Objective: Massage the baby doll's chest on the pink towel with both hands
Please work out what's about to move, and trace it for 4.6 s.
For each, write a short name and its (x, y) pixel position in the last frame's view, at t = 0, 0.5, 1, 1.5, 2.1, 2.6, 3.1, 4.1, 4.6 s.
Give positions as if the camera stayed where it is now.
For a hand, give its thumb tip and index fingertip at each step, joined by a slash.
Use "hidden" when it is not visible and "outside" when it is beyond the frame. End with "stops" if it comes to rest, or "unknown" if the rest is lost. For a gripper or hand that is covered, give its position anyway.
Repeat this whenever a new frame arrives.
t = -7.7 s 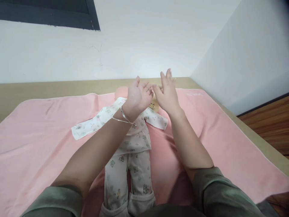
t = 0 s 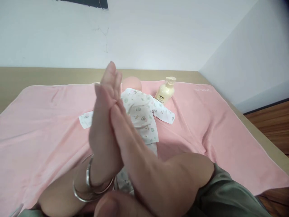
baby doll in white patterned pajamas: (142, 131) (142, 131) (142, 131) (134, 134) stops

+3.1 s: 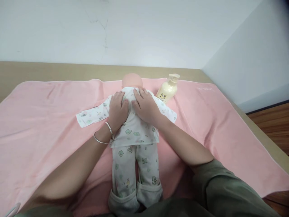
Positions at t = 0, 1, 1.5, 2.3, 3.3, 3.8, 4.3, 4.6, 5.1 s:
right hand: (133, 102)/(134, 91) (133, 104)/(131, 93) (130, 113)/(130, 99) (132, 108)/(132, 95) (133, 106)/(133, 93) (131, 110)/(132, 97) (136, 99)/(138, 90) (130, 112)/(130, 99) (136, 102)/(138, 92)

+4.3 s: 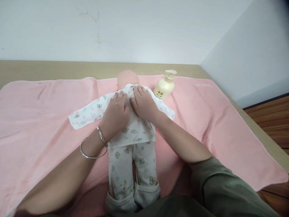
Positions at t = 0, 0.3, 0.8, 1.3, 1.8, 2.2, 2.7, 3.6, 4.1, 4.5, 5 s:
left hand: (126, 106)/(127, 95) (120, 98)/(124, 95) (126, 104)/(126, 94) (128, 104)/(125, 94) (120, 97)/(124, 95) (127, 107)/(128, 98) unknown
right hand: (131, 98)/(134, 88) (125, 112)/(125, 98) (131, 101)/(134, 90) (132, 97)/(134, 87) (126, 112)/(127, 97) (132, 100)/(131, 91) (125, 113)/(125, 98) (124, 111)/(126, 97) (132, 98)/(132, 90) (127, 109)/(125, 96) (134, 98)/(125, 82)

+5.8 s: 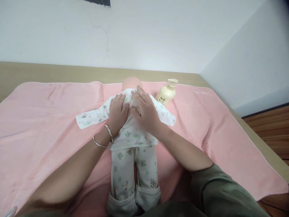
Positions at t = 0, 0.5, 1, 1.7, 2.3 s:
left hand: (126, 103)/(127, 96) (126, 103)/(126, 96) (135, 100)/(134, 93) (157, 72)/(177, 71) (138, 76)/(153, 76)
right hand: (133, 107)/(128, 94) (133, 107)/(130, 95) (147, 93)/(141, 80) (160, 77)/(160, 74) (160, 72)/(158, 82)

